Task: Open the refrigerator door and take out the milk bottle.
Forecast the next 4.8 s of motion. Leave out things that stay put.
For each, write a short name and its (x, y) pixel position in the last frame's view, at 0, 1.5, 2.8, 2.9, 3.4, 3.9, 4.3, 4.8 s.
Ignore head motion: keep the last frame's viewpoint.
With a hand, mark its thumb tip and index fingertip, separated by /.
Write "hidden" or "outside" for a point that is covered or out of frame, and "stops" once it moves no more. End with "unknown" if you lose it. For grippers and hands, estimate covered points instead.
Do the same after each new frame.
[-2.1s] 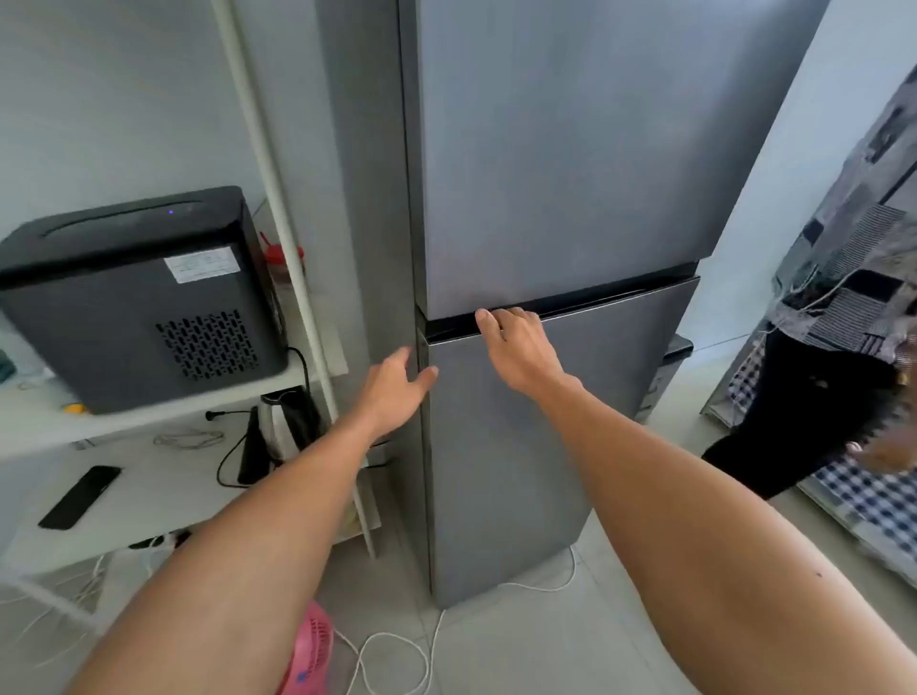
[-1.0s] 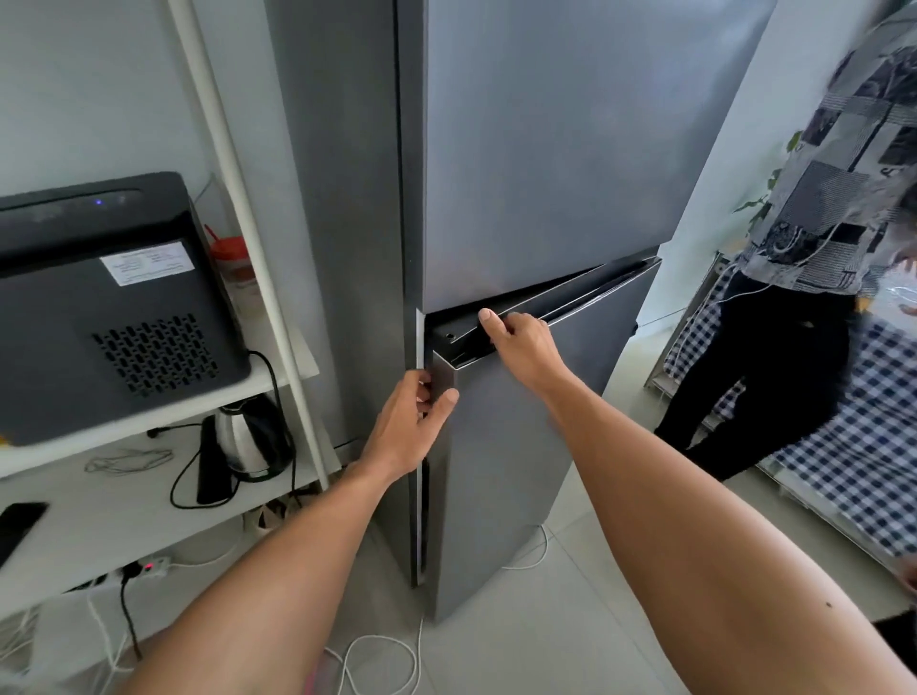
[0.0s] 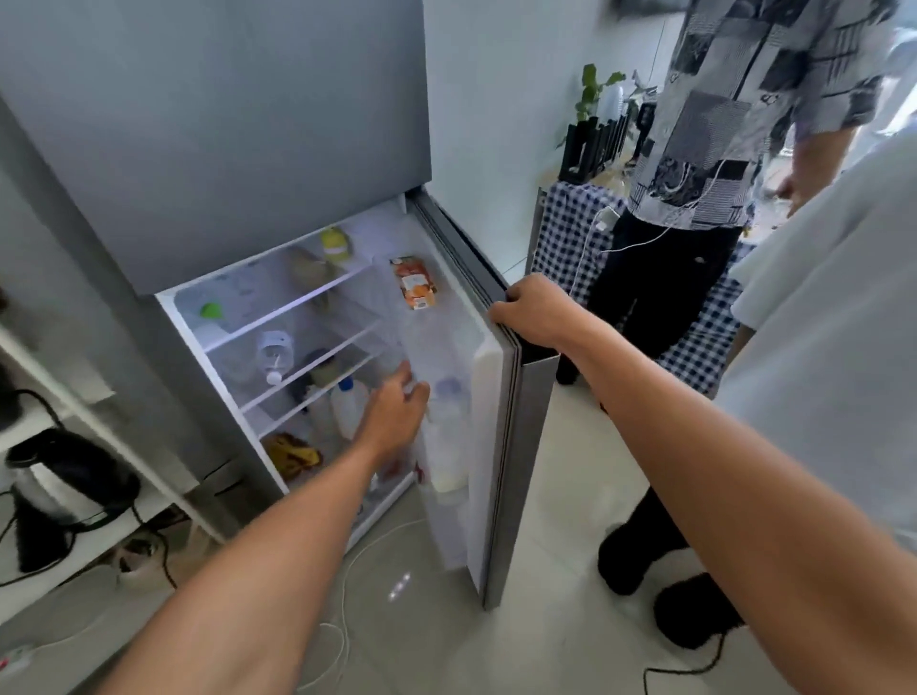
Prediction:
gray lower refrigerator door: (466, 394) (517, 343) (290, 476) (275, 459) (254, 417) (270, 387) stops
white plastic milk bottle: (449, 441) (500, 426) (173, 465) (152, 464) (120, 439) (155, 428) (232, 406) (377, 401)
blue bottle cap: (449, 388) (469, 390) (134, 378) (102, 377) (64, 352) (104, 346) (179, 321) (355, 313)
left hand: (424, 382)/(432, 366) (501, 425)/(496, 420) (118, 377)/(147, 445) (87, 376)/(116, 447) (57, 350)/(60, 420) (83, 355)/(101, 409) (167, 347)/(181, 386) (337, 331)/(335, 371)
right hand: (498, 311)/(518, 323) (596, 274)/(597, 278) (256, 364)/(290, 356) (255, 365)/(262, 343) (240, 346)/(195, 302) (237, 347)/(193, 302) (303, 397)/(300, 431) (426, 402)/(413, 431)

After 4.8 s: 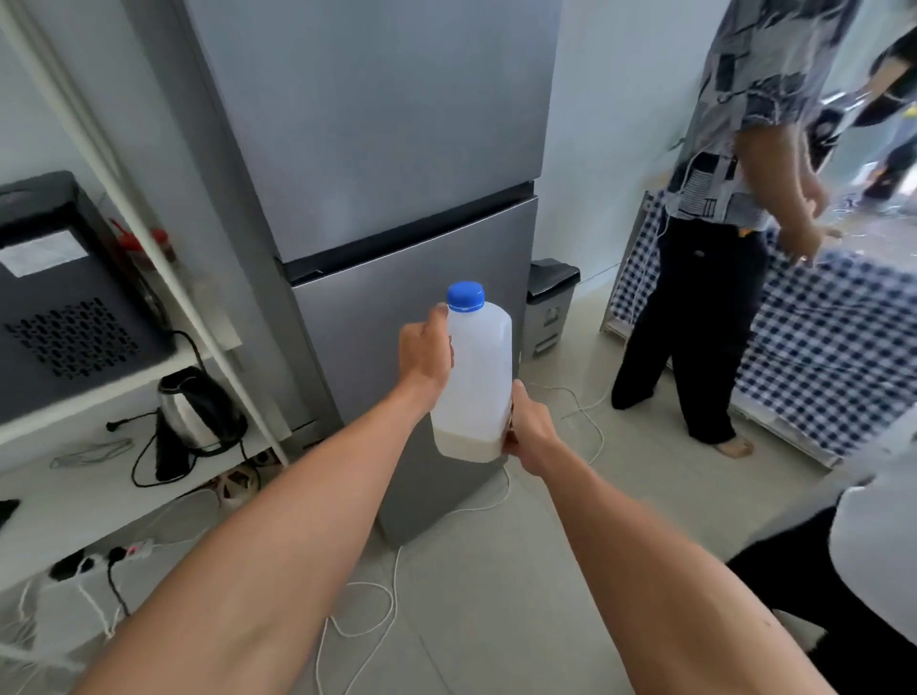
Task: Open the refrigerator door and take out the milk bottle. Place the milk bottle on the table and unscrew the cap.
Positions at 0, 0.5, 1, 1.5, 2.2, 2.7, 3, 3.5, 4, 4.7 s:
white plastic milk bottle: (471, 380) (633, 421) outside hidden hidden hidden hidden hidden hidden hidden
blue bottle cap: (464, 295) (666, 336) outside hidden hidden hidden hidden hidden hidden hidden
left hand: (442, 310)/(438, 346) (633, 339)/(612, 375) outside unknown
right hand: (510, 390)/(494, 417) (680, 459)/(635, 469) outside unknown

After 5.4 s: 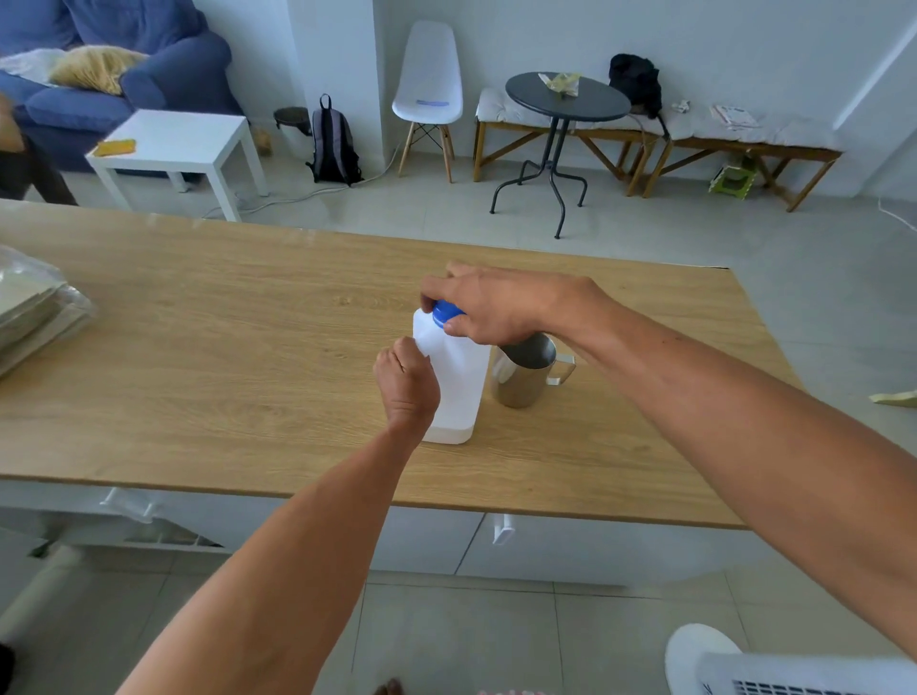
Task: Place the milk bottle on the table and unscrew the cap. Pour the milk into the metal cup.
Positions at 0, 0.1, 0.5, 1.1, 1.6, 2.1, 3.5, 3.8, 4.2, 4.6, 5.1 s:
white plastic milk bottle: (453, 377) (455, 378) (454, 376) (452, 375) (453, 373) (454, 373) (433, 370) (430, 378) (421, 387) stops
blue bottle cap: (447, 312) (450, 310) (448, 304) (533, 403) (521, 440) stops
metal cup with handle: (523, 371) (523, 371) (523, 371) (523, 371) (523, 371) (523, 371) (513, 371) (510, 373) (505, 376) stops
left hand: (407, 348)/(415, 368) (408, 349)/(416, 368) (413, 352)/(414, 369) (411, 351)/(412, 369) (414, 349)/(410, 368) (415, 348)/(410, 367) (448, 286)/(431, 315) (460, 297)/(443, 327) (464, 319)/(444, 345) (464, 320)/(446, 343) (471, 319)/(450, 342)
right hand: (448, 323)/(432, 313) (459, 325)/(424, 312) (455, 315)/(454, 307) (514, 415)/(535, 396) (500, 450)/(524, 432) (578, 349)/(566, 351) (527, 396)/(520, 400) (524, 393)/(516, 400) (520, 396)/(513, 405) stops

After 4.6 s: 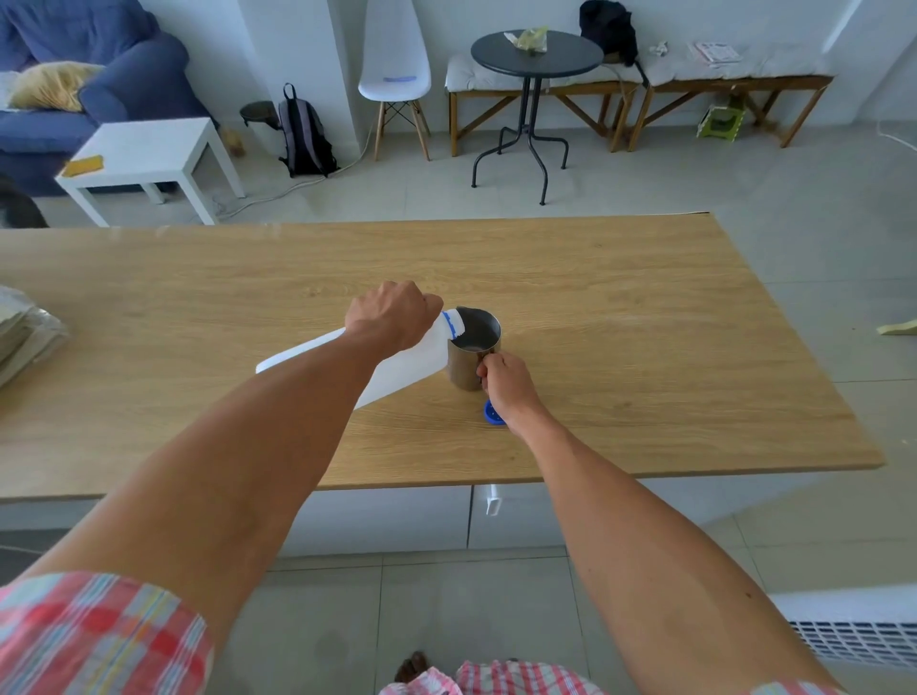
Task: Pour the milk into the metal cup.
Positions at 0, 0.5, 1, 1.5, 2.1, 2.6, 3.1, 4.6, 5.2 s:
white plastic milk bottle: (380, 365) (381, 363) (382, 358) (384, 354) (386, 353) stops

